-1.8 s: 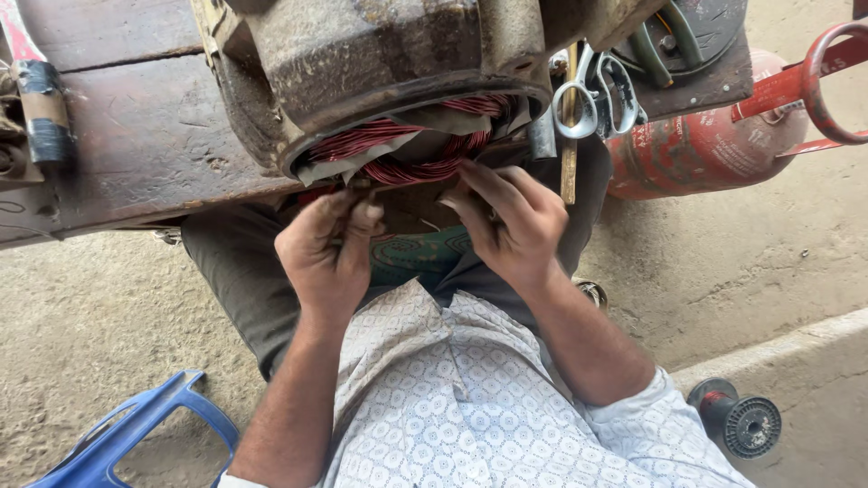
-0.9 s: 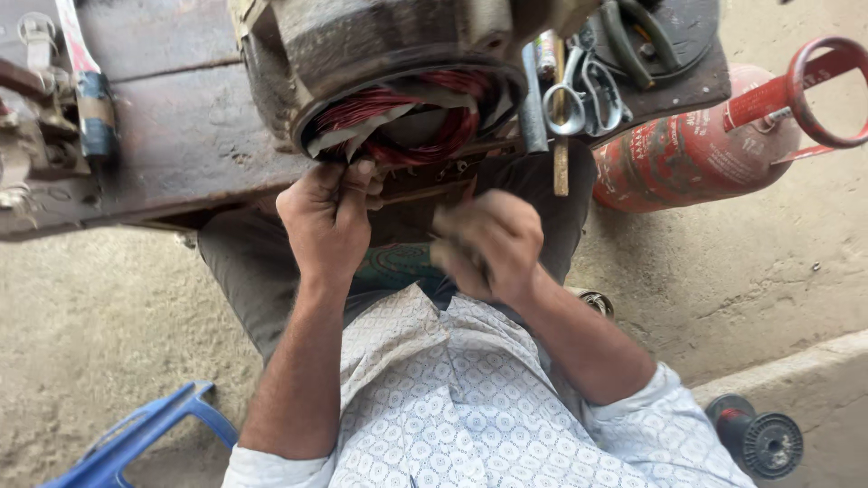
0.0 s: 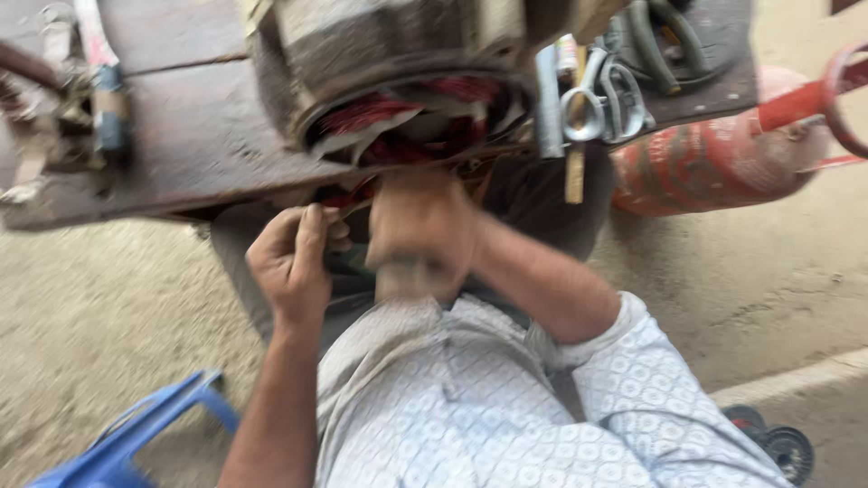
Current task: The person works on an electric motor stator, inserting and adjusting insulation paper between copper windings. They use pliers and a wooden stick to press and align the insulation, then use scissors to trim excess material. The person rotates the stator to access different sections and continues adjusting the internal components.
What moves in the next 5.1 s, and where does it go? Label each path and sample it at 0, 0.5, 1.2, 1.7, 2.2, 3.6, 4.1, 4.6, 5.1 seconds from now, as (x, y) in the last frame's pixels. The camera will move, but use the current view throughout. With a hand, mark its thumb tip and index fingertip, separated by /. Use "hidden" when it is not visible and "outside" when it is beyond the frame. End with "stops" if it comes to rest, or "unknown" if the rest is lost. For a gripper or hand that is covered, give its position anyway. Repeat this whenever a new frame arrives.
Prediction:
electric motor stator with copper windings: (400, 57) (401, 44) (389, 53) (401, 65) (411, 56) (404, 13) (402, 16) (418, 35) (373, 34)
left hand: (317, 211)/(332, 213) (422, 178)/(270, 142) (390, 181)/(239, 135) (422, 166)/(255, 133) (427, 183)/(276, 117) (368, 177)/(256, 104) (338, 119)/(254, 18) (349, 108)/outside (220, 21)/outside
right hand: (371, 291)/(386, 268) (466, 172)/(461, 150) (448, 154)/(441, 138) (449, 145)/(442, 123) (506, 169)/(519, 152) (574, 153)/(598, 110) (520, 152)/(553, 86) (516, 156)/(542, 92) (445, 187)/(455, 128)

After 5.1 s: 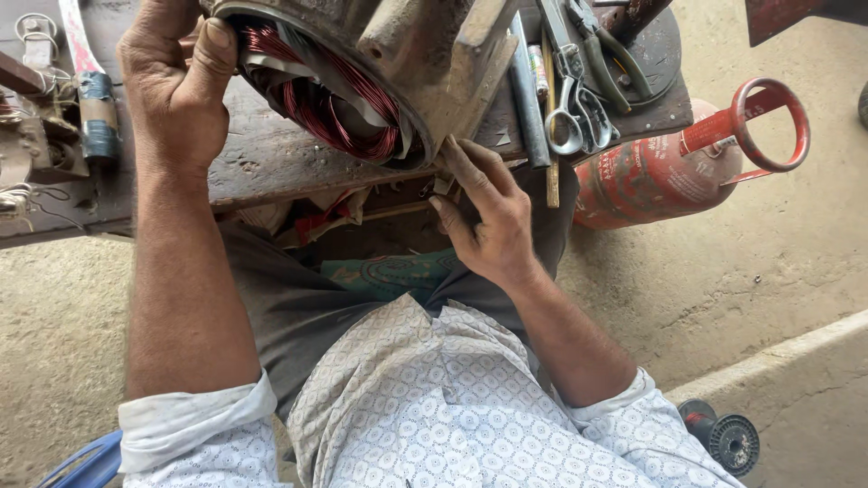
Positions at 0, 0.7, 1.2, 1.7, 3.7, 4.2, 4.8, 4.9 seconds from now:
electric motor stator with copper windings: (373, 54) (372, 36) outside (322, 24) (349, 33) stops
grey insulation paper piece: hidden hidden hidden hidden (411, 232) (335, 214) (294, 194) (309, 196)
left hand: (228, 35)/outside (112, 19)/outside outside outside unknown
right hand: (434, 196)/(446, 141) (408, 195)/(452, 143) (302, 227)/(297, 162) (399, 224)/(390, 206) (475, 228)/(477, 209) (385, 236)/(396, 229) (482, 130)/(500, 128) (534, 82)/(553, 76)

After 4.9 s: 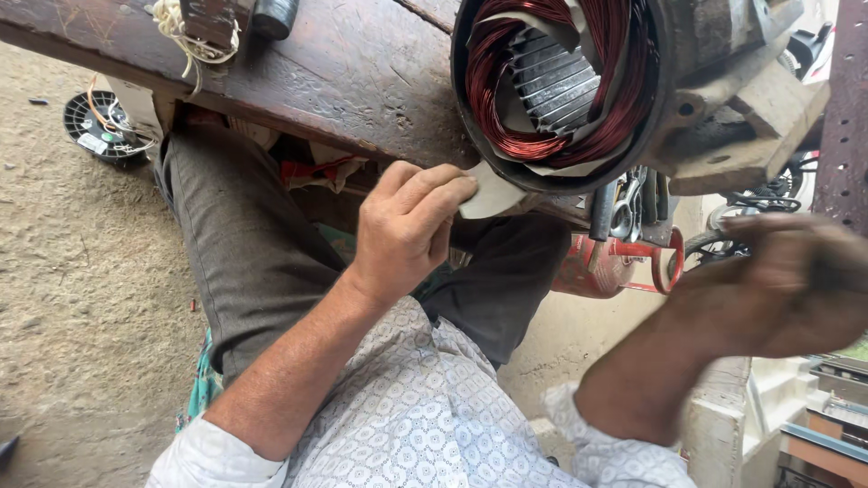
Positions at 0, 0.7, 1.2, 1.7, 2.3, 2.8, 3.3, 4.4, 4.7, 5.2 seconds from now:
electric motor stator with copper windings: (627, 81) (635, 85) (633, 83) (633, 87) (635, 91) (636, 92) (638, 91) (638, 89) (617, 120) (617, 120)
grey insulation paper piece: (488, 194) (500, 218) (497, 165) (534, 172) (513, 167) (526, 154) (559, 138) (563, 150) (557, 158) (589, 210)
left hand: (454, 197)/(470, 177) (469, 219)/(490, 204) (479, 186)/(482, 165) (495, 192)/(505, 171) (477, 201)/(482, 170) (498, 177)/(501, 157) (537, 154)/(544, 130) (529, 184)/(547, 146) (522, 194)/(545, 169) (547, 242)/(571, 216)
right hand: (781, 235)/(802, 242) (763, 64)/(785, 61) (746, 79)/(767, 79) (738, 90)/(756, 94) (732, 97)/(750, 105) (727, 101)/(742, 111) (708, 110)/(723, 124) (721, 133)/(730, 153) (693, 171)/(710, 181) (775, 196)/(769, 200)

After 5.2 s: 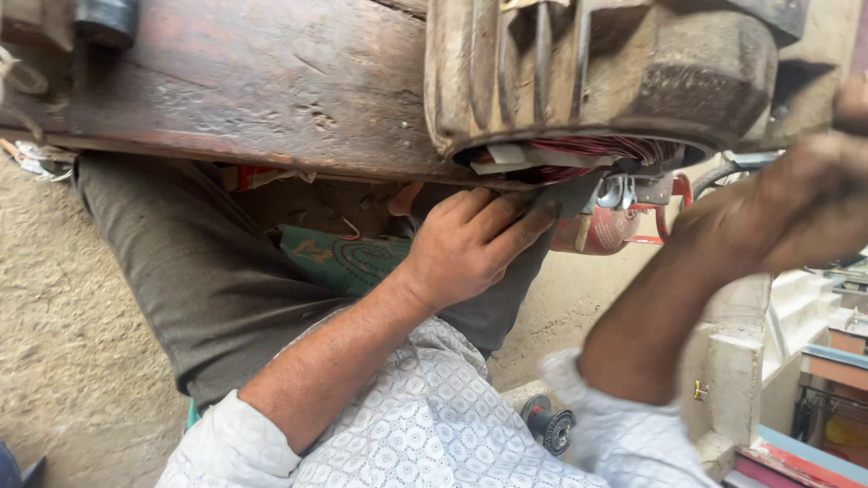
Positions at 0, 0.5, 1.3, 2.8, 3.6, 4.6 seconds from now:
grey insulation paper piece: (570, 194) (588, 188) (605, 178) (548, 187) (574, 176) (545, 191)
left hand: (526, 233)/(548, 204) (542, 241)/(570, 206) (533, 255)/(587, 196) (484, 243)/(503, 235) (459, 268)/(477, 259) (510, 205)/(502, 201)
right hand: (793, 160)/(786, 162) (564, 225)/(582, 212) (590, 199)/(597, 216) (579, 178)/(577, 187) (555, 177)/(543, 183) (566, 190)/(559, 197)

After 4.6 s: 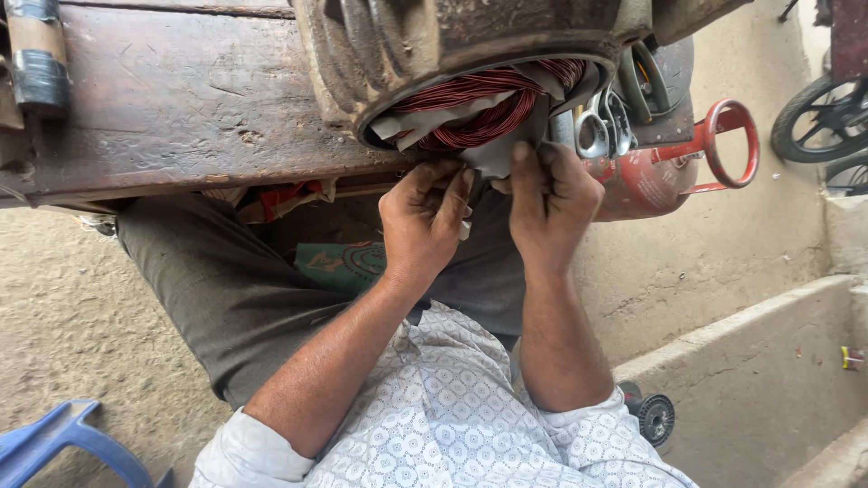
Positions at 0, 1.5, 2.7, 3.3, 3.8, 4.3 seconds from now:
electric motor stator with copper windings: (475, 54) (475, 54) (475, 54) (475, 54) (475, 54) (457, 16)
grey insulation paper piece: (505, 152) (492, 136) (522, 122) (513, 117) hidden hidden
left hand: (470, 175)/(465, 173) (467, 160)/(472, 103) (474, 150)/(490, 157) (458, 141)/(473, 144) unknown
right hand: (525, 145)/(524, 155) (485, 153)/(488, 167) (515, 135)/(528, 143) (504, 128)/(514, 131) (610, 125)/(612, 80) (588, 82)/(578, 22)

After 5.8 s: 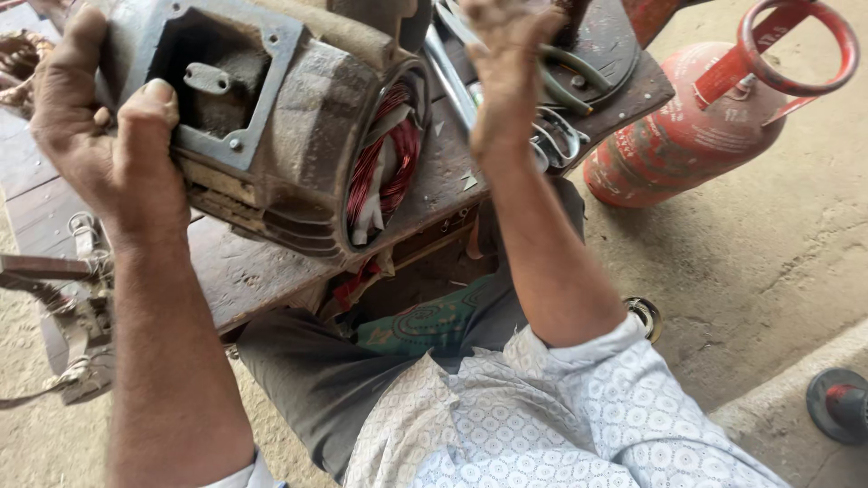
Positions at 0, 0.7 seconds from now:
left hand: (150, 102)/(102, 25) (99, 74)/outside
right hand: (540, 31)/outside (430, 197)/(441, 180)

